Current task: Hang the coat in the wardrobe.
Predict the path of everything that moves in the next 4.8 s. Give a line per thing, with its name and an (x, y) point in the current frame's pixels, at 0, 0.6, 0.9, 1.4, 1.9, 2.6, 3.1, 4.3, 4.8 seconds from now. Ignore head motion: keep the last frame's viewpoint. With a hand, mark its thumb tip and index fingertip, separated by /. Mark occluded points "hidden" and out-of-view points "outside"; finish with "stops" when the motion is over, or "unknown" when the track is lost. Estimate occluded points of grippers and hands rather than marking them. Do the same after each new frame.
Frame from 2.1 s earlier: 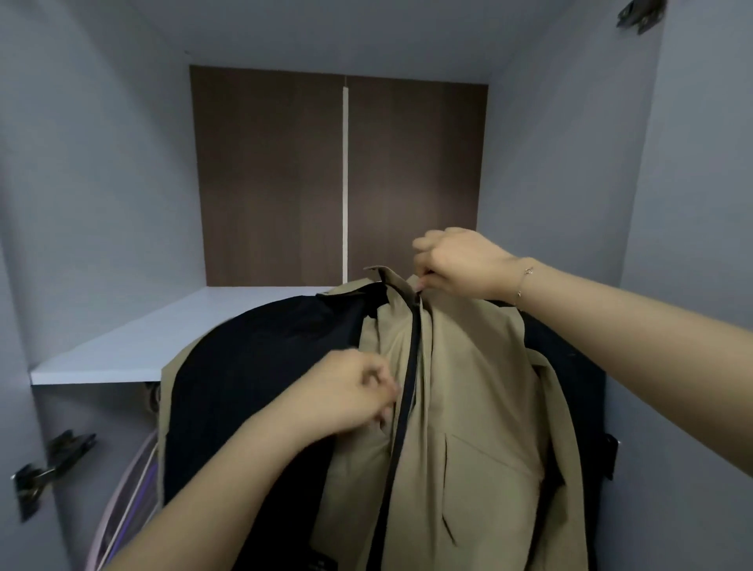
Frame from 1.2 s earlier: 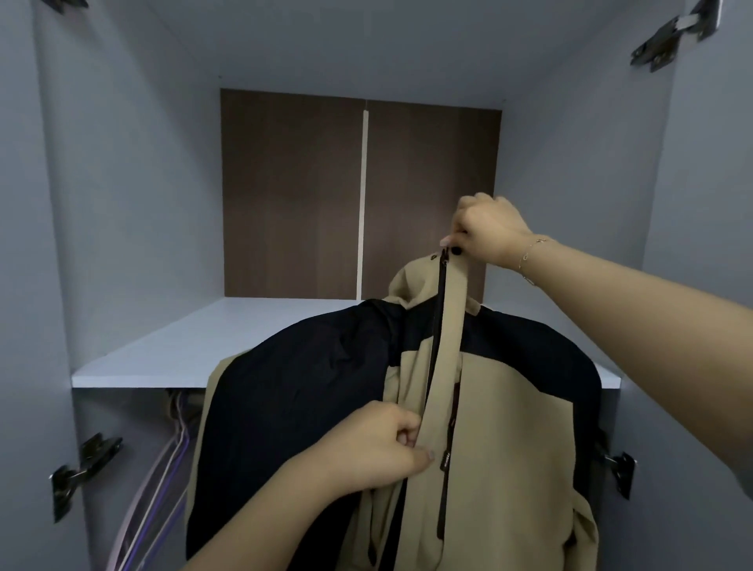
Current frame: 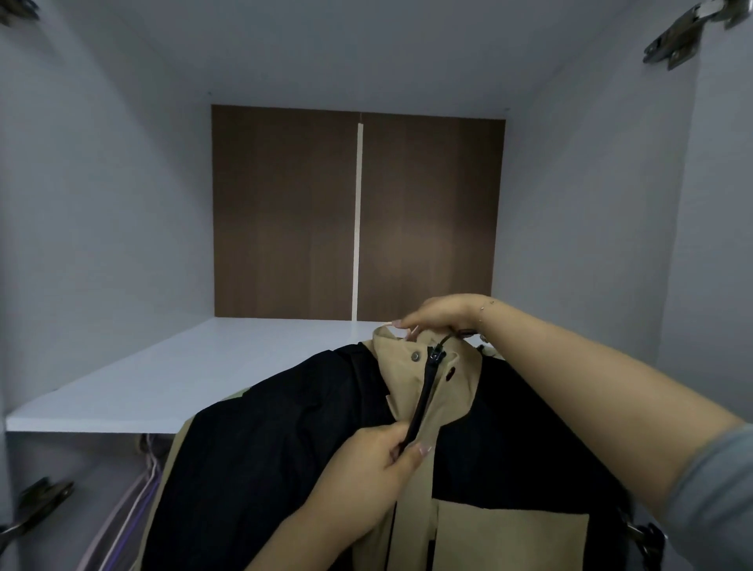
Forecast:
tan and black coat: (406, 489) outside outside outside hidden outside outside outside outside
pink plastic hanger: (412, 334) (400, 350) (410, 535) outside outside outside outside outside outside
left hand: (430, 439)/(409, 461) (275, 411)/(257, 385) (233, 558)/(252, 541) outside outside outside (277, 560)/outside outside outside
right hand: (394, 326)/(407, 343) (380, 250)/(376, 282) (382, 395)/(389, 444) outside outside outside outside outside outside

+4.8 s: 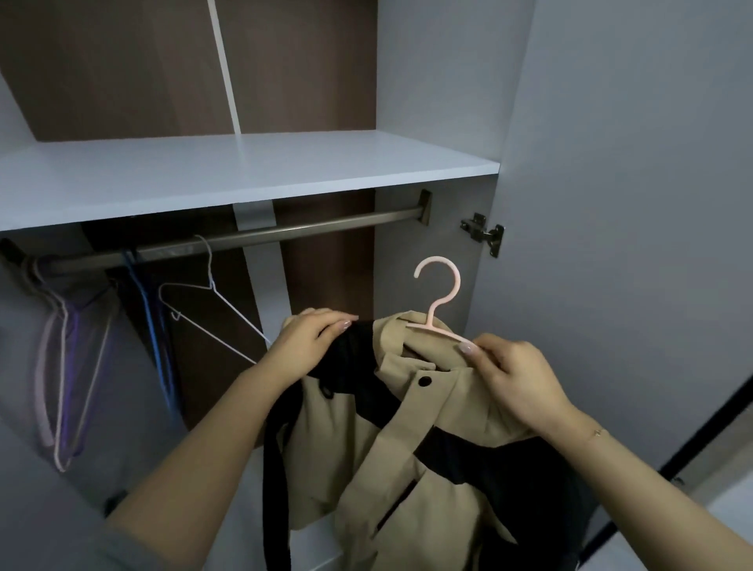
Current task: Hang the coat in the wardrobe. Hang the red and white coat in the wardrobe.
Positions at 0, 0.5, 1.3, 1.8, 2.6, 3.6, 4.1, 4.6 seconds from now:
tan and black coat: (412, 465) (433, 381) (403, 336) (406, 342) stops
pink plastic hanger: (429, 327) (421, 256) (415, 233) (418, 241) stops
left hand: (346, 321)/(358, 318) (362, 287)/(373, 276) (375, 277)/(382, 265) (409, 374)/(424, 355) unknown
right hand: (464, 345)/(473, 368) (433, 262)/(438, 281) (427, 272)/(429, 260) (465, 390)/(459, 370) unknown

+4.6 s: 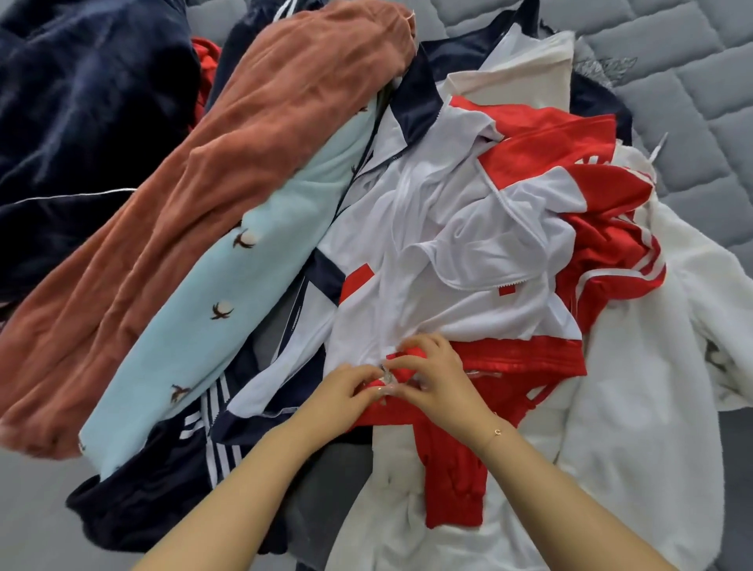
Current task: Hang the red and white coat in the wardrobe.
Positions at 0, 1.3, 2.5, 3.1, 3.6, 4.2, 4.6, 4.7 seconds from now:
red and white jacket: (476, 277) (479, 475) (418, 438) hidden hidden hidden hidden hidden
left hand: (391, 386)/(392, 395) outside (243, 466)/(290, 433) unknown
right hand: (381, 386)/(382, 364) outside (406, 408)/(431, 313) unknown

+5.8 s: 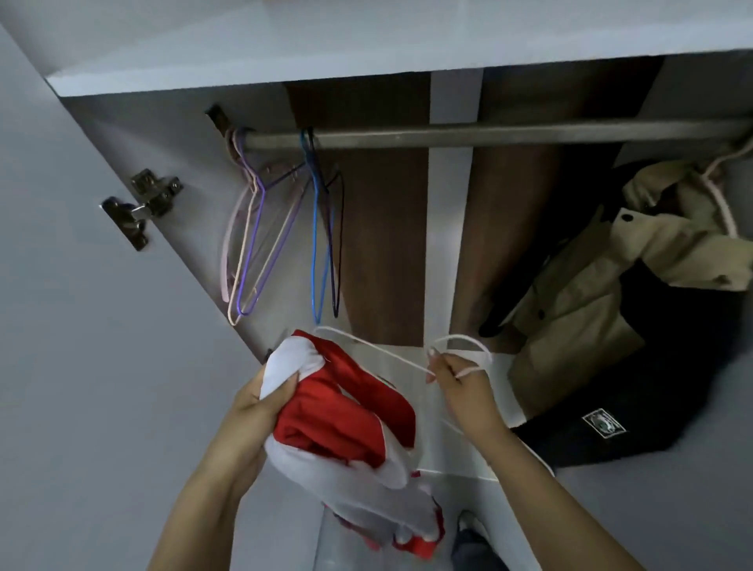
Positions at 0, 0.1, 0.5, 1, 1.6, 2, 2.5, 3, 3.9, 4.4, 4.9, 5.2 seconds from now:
red and white jacket: (353, 441) (333, 470) (266, 555) outside outside outside outside outside (340, 566) outside outside (469, 490)
white wire hanger: (424, 377) (418, 411) (399, 523) (377, 537) (374, 549) (440, 516) (439, 413) (362, 382) (327, 409) (437, 304) (509, 298) outside
left hand: (299, 376)/(304, 356) (284, 389)/(293, 374) (272, 426)/(288, 377) (251, 492)/(235, 506) (323, 546)/(348, 532) outside/(315, 542) (360, 432)/(353, 450) (275, 442)/(294, 410) (210, 481)/(206, 468) (321, 377)/(221, 429) (362, 374)/(327, 368) (308, 187)/outside
right hand: (430, 351)/(428, 382) (420, 402)/(425, 438) outside outside outside (450, 519)/(429, 570) outside outside (502, 361)/(517, 399) (640, 353)/(620, 408) outside/(704, 424) unknown

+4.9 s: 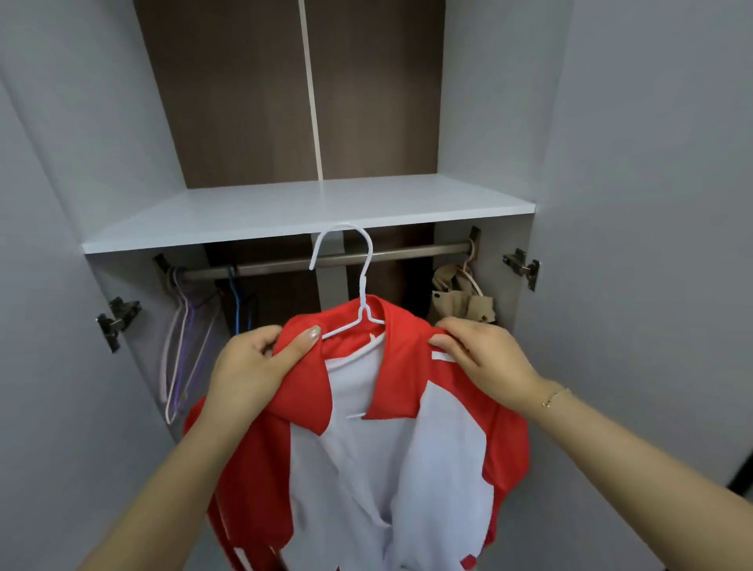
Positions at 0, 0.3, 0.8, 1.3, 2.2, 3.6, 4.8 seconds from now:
red and white jacket: (359, 453) (354, 360) (324, 202) (314, 200) (324, 247) (324, 264) (319, 281)
white wire hanger: (364, 316) (350, 184) outside (306, 115) (300, 177) stops
left hand: (311, 329)/(288, 359) (294, 266)/(268, 209) (308, 144)/(279, 79) (303, 166)/(295, 149) (301, 186)/(295, 195) (336, 360)/(334, 358) (360, 381)/(367, 376)
right hand: (431, 334)/(433, 339) (425, 209)/(426, 237) (389, 30)/(389, 68) (337, 118)/(352, 135) (357, 190)/(358, 201) (371, 382)/(366, 384) (372, 382)/(366, 383)

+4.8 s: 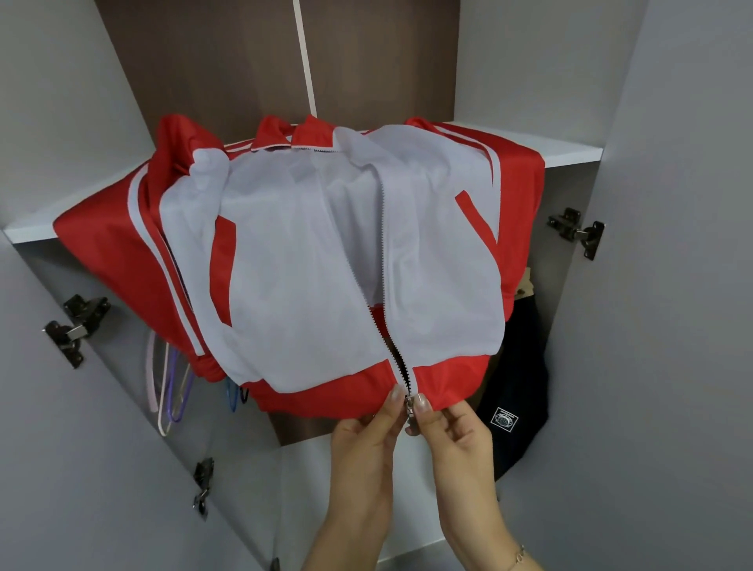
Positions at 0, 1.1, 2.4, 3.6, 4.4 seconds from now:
red and white jacket: (335, 265) (338, 269) (330, 275) (349, 232) (331, 241)
left hand: (401, 397)/(404, 384) (383, 428)/(387, 438) (386, 330)/(375, 347) (333, 145)/(316, 162) (256, 159)/(222, 147)
right hand: (417, 399)/(409, 399) (390, 440)/(375, 465) (378, 216)/(370, 232) (311, 74)/(298, 76) (276, 139)/(288, 141)

